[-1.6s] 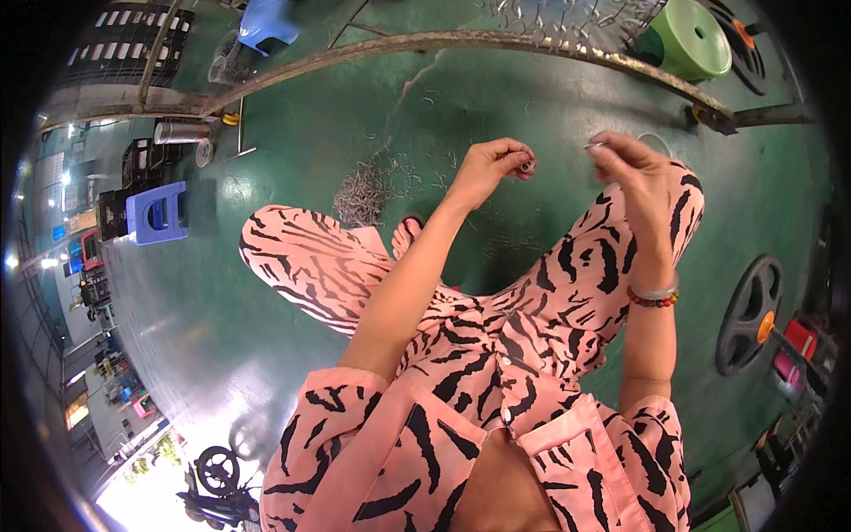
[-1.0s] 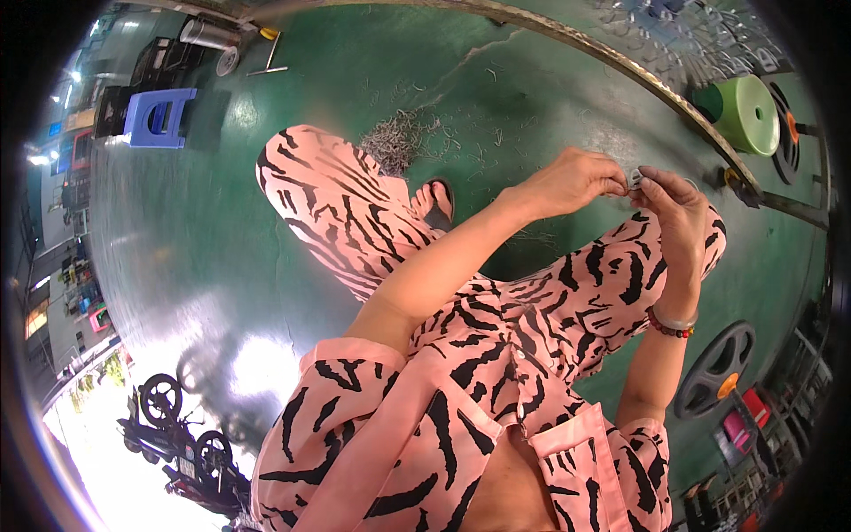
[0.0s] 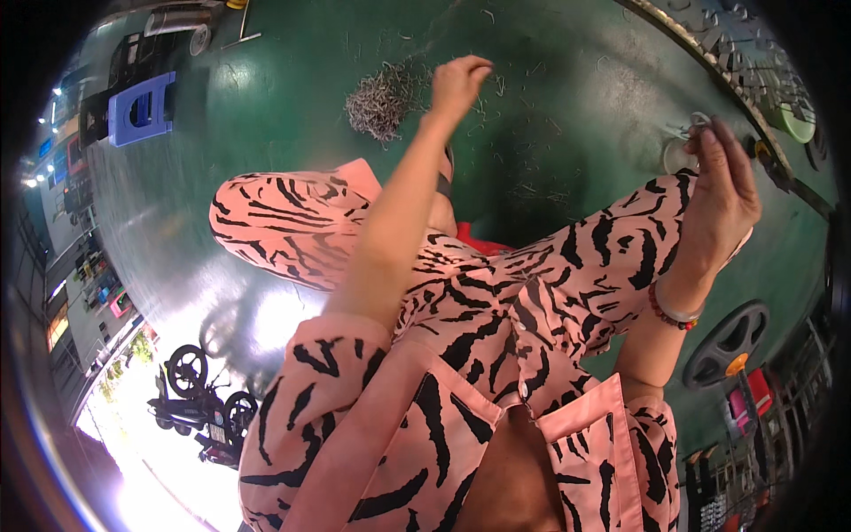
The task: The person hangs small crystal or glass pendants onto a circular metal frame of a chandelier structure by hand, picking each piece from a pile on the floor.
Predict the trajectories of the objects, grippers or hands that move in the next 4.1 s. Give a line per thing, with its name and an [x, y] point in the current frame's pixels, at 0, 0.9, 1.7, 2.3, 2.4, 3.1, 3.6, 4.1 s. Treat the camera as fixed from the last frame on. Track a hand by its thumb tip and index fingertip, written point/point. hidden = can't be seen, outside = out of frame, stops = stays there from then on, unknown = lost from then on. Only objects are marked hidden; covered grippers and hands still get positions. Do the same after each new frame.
small silver hook pendant: [695, 124] [690, 113] [761, 170] hidden hidden hidden hidden hidden
left hand: [496, 71]/[496, 66] [562, 77]/[561, 68] [760, 178]/[759, 162] [748, 116]/[747, 107] [753, 124]/[752, 111] [801, 126]/[801, 128] unknown
right hand: [709, 137]/[712, 123] [700, 125]/[702, 112] [755, 192]/[764, 176] unknown

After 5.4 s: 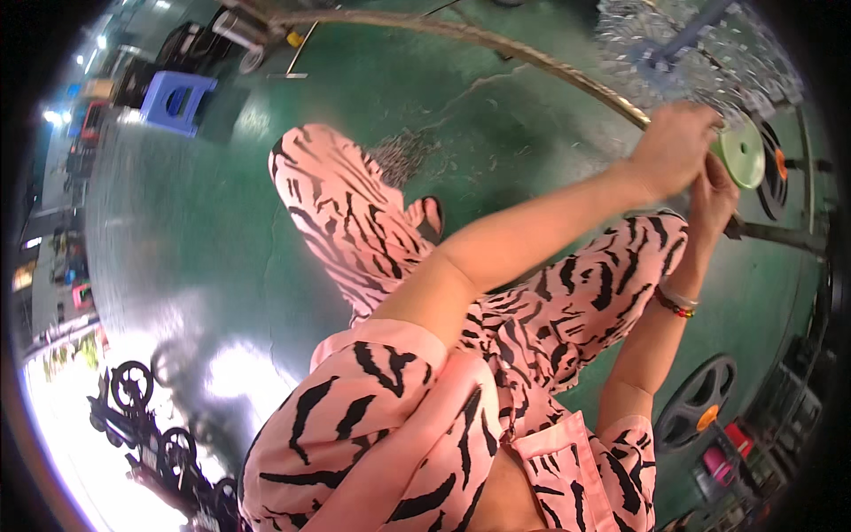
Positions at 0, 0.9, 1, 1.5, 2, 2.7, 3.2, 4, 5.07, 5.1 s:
hanging cylindrical rack of silver hooks: [691, 51] [691, 51] [691, 51] [691, 51] [691, 51] [691, 51] [687, 36] [688, 18] stops
small bunch of silver hook pendants: [718, 130] [686, 125] [685, 124] [690, 131] [672, 137] [682, 148] [680, 135] [668, 114] [656, 125] [657, 125]
left hand: [716, 144]/[715, 128] [466, 149]/[470, 141] [466, 152]/[470, 145] [489, 142]/[488, 138] [665, 132]/[669, 133] [674, 153]/[675, 152] [635, 123]/[639, 117] [642, 108]/[646, 113] stops
right hand: [698, 153]/[697, 146] [689, 127]/[693, 126] [687, 125]/[691, 126] [688, 128]/[691, 128] [682, 139]/[681, 138] [691, 161]/[693, 150] [684, 137]/[682, 136] [670, 117]/[674, 114] [664, 121]/[673, 119] [665, 127]/[673, 124]

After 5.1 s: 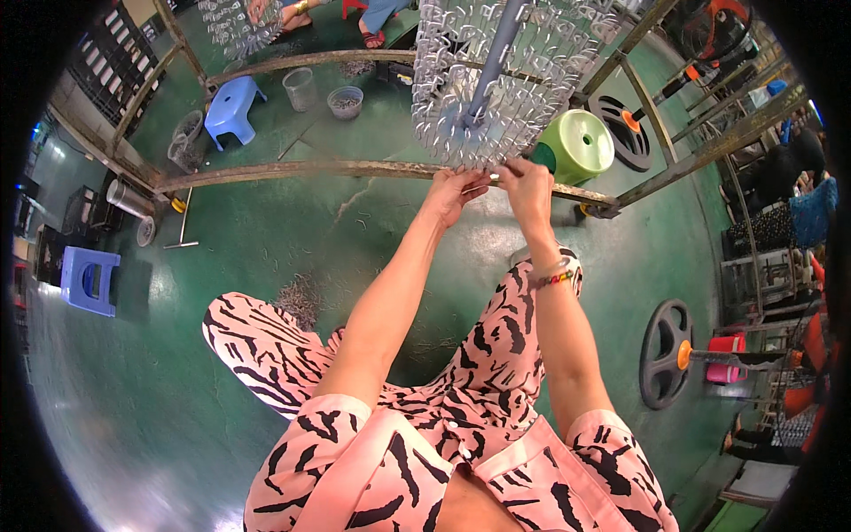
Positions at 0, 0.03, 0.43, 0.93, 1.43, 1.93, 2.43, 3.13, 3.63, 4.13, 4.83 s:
hanging cylindrical rack of silver hooks: [495, 73] [492, 74] [483, 83] [471, 66] [471, 44] [488, 18] [490, 10] [471, 72] [490, 79] stops
small bunch of silver hook pendants: [495, 176] [495, 175] [516, 176] [502, 152] [492, 136] hidden hidden [502, 160] [508, 175] [531, 195] [501, 207]
left hand: [477, 172]/[481, 169] [477, 172]/[481, 169] [467, 168]/[469, 165] [451, 162]/[454, 158] [445, 159]/[450, 156] [454, 159]/[459, 153] [450, 163]/[455, 156] [451, 164]/[451, 160] [494, 197]/[492, 195] [527, 195]/[524, 186] [495, 195]/[492, 188]
right hand: [499, 169]/[507, 162] [501, 174]/[508, 167] [525, 162]/[517, 147] [504, 153]/[501, 141] [493, 133]/[490, 123] [493, 130]/[492, 105] [492, 139]/[492, 136] [503, 157]/[501, 154] [509, 175]/[512, 165] [535, 201]/[542, 186] [513, 200]/[502, 191]

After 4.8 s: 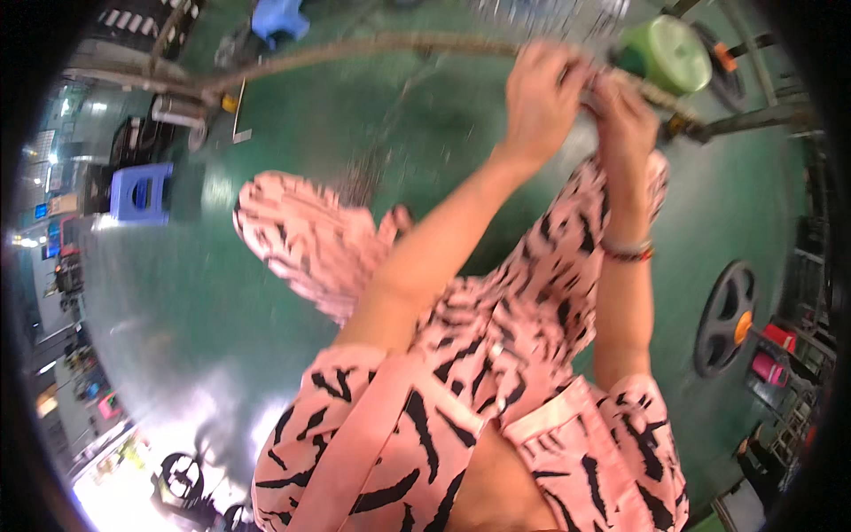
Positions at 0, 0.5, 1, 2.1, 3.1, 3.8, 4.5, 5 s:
small bunch of silver hook pendants: [589, 82] [531, 139] [581, 134] [581, 115] [622, 17] [608, 38] [612, 72] [643, 73]
left hand: [582, 66]/[577, 57] [525, 139]/[522, 139] [473, 204]/[471, 201] [575, 113]/[573, 104] [599, 95]/[598, 89] [598, 47]/[595, 45] [611, 74]/[605, 65] [398, 183]/[396, 180]
right hand: [604, 77]/[590, 66] [546, 140]/[540, 119] [583, 141]/[585, 131] [591, 123]/[588, 113] [621, 20]/[623, 15] [621, 39]/[614, 35] [631, 80]/[630, 74] [647, 79]/[649, 77]

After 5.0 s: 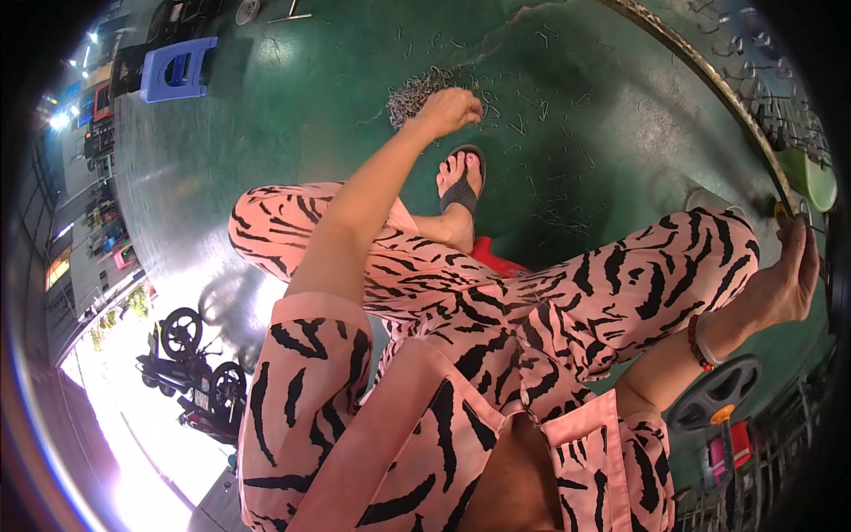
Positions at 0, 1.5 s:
small bunch of silver hook pendants: [802, 213] [781, 187]
left hand: [478, 118]/[477, 112] [773, 181]/[771, 180]
right hand: [802, 224]/[802, 219] [785, 205]/[785, 197]

